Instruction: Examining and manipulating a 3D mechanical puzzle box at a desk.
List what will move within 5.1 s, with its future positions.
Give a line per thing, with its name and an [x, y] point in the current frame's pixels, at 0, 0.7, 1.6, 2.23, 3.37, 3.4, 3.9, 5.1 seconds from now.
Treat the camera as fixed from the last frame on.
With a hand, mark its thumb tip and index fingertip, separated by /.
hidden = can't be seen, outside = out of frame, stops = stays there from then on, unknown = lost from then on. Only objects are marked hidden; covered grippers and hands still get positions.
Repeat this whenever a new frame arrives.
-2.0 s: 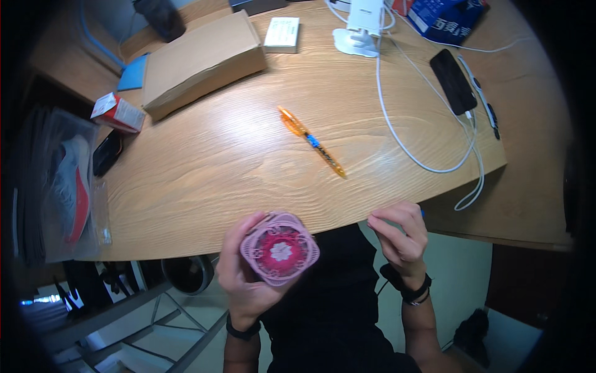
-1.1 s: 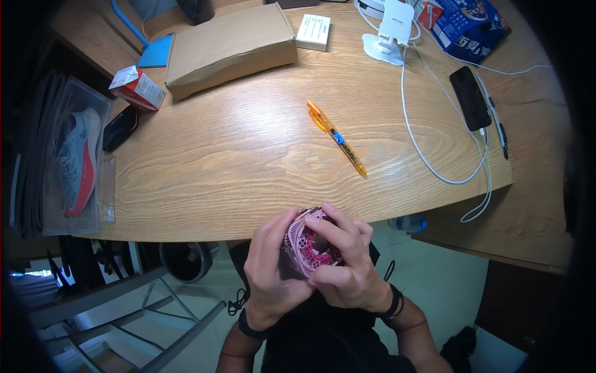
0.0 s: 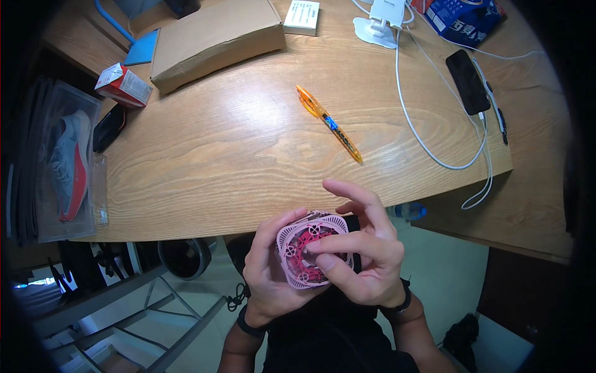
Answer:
left hand: [341, 275]/[293, 210] [340, 286]/[282, 206] [333, 270]/[280, 205] [326, 260]/[277, 209] [326, 262]/[288, 209] [326, 262]/[286, 208] [326, 258]/[283, 205] [325, 269]/[277, 201]
right hand: [318, 261]/[312, 243] [297, 294]/[322, 215] [298, 280]/[335, 218] [299, 290]/[337, 227] [293, 284]/[345, 240] [292, 284]/[343, 240] [294, 283]/[323, 232] [292, 280]/[328, 233]

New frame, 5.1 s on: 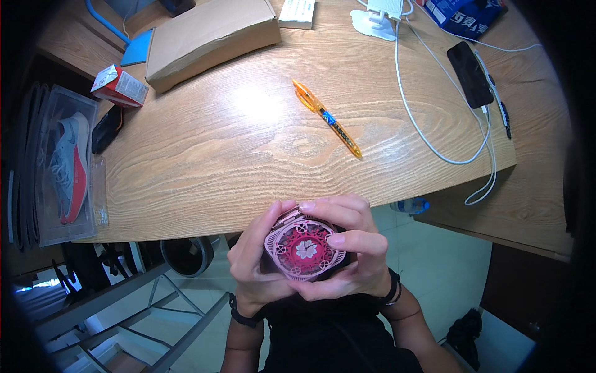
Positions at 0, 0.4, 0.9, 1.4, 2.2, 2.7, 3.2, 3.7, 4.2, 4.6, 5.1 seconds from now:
pink mechanical puzzle box: [304, 245] [307, 246] [309, 247] [309, 252] [308, 260] [298, 266] [298, 264] [307, 263] [314, 257] stops
orange pen: [328, 117] [328, 117] [328, 117] [328, 117] [328, 117] [330, 117] [371, 129] [397, 240] [410, 209] [388, 256] [347, 278]
left hand: [325, 267]/[274, 199] [322, 264]/[287, 204] [322, 267]/[290, 207] [316, 271]/[297, 211] [314, 275]/[303, 221] [313, 290]/[293, 227] [312, 286]/[290, 224] [314, 283]/[299, 222] [317, 277]/[305, 217] unknown
right hand: [290, 279]/[325, 233] [302, 288]/[328, 228] [308, 275]/[307, 251] [315, 278]/[315, 250] [319, 276]/[336, 236] [345, 136]/[352, 120] [377, 168]/[366, 119] [358, 259]/[377, 228] [387, 223]/[477, 138] [382, 263]/[414, 224] [343, 285]/[363, 258]

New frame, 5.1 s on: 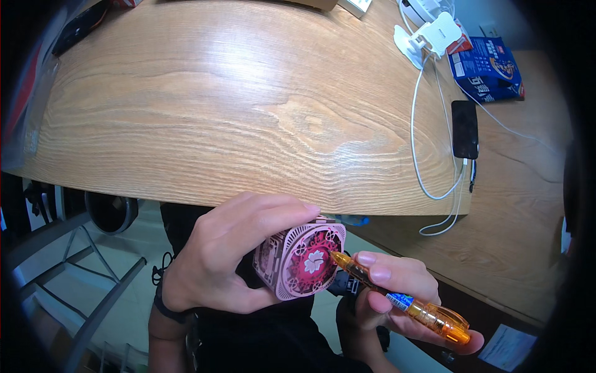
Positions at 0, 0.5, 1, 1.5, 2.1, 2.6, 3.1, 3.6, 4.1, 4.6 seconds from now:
pink mechanical puzzle box: [304, 258] [302, 258] [302, 260] [300, 259] [301, 259] [298, 259] [289, 253] [291, 247] stops
orange pen: [399, 299] [384, 299] [379, 304] [388, 287] [395, 289] [431, 239] [380, 157] [389, 152] stops
left hand: [297, 276]/[316, 209] [294, 277]/[319, 207] [304, 281]/[314, 211] [303, 281]/[315, 212] [297, 274]/[320, 212] [297, 277]/[313, 214] [292, 276]/[297, 209] [300, 273]/[290, 201] [297, 280]/[271, 198] [295, 283]/[266, 195]
right hand: [350, 300]/[384, 274] [341, 303]/[377, 283] [332, 297]/[369, 283] [347, 291]/[377, 262] [371, 307]/[395, 258] [438, 238]/[493, 217] [375, 153]/[402, 129] [275, 305]/[354, 216] [247, 280]/[333, 202] [254, 279]/[325, 206]

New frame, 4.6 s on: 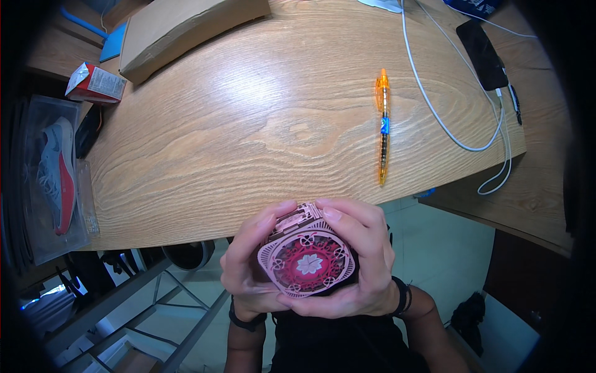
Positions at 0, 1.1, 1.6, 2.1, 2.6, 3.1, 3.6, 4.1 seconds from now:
right hand: [285, 289]/[320, 213] [283, 292]/[323, 211] [278, 291]/[335, 210] [284, 288]/[320, 210] [289, 287]/[320, 206] [377, 130]/[394, 96] [372, 153]/[399, 110] [304, 305]/[353, 237]

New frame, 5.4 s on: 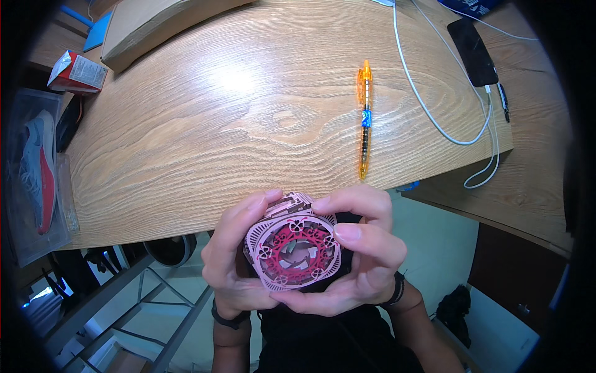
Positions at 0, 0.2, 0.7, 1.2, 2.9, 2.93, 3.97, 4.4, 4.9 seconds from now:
left hand: [317, 297]/[256, 198] [320, 292]/[257, 195] [315, 289]/[250, 194] [309, 272]/[259, 197] [316, 277]/[253, 198] [316, 278]/[253, 198] [317, 270]/[252, 197] [316, 258]/[256, 193] [311, 256]/[263, 195]
right hand: [278, 289]/[312, 236] [278, 290]/[308, 237] [273, 288]/[317, 257] [276, 283]/[345, 272] [274, 292]/[326, 233] [274, 292]/[325, 232] [268, 289]/[336, 231] [279, 285]/[327, 244] [274, 284]/[314, 227]

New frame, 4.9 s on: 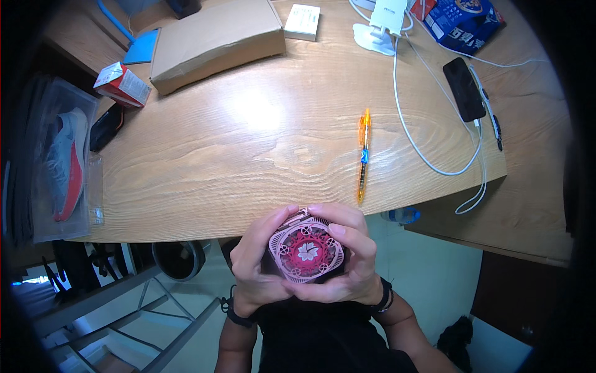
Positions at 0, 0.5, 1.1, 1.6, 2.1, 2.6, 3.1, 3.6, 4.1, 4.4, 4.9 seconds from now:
pink mechanical puzzle box: [306, 248] [304, 244] [310, 269] [315, 311] [329, 328] [329, 332] stops
orange pen: [364, 156] [364, 156] [364, 156] [367, 187] [427, 295] [403, 367] [385, 367] [376, 368] [379, 367] [386, 363] [390, 360]
left hand: [317, 263]/[284, 210] [317, 260]/[286, 206] [324, 285]/[296, 233] [329, 321]/[301, 283] [332, 335]/[318, 305] [335, 338]/[319, 308] [337, 340]/[321, 310] [336, 338]/[323, 308] [335, 337]/[322, 311] [335, 340]/[325, 313] [334, 339]/[327, 313]
right hand: [286, 282]/[321, 229] [289, 280]/[319, 232] [369, 184]/[382, 157] [365, 191]/[365, 139] [427, 296]/[474, 216] outside/[432, 354] outside/[402, 361] outside/[391, 362] outside/[390, 355] outside/[399, 347] outside/[404, 342]

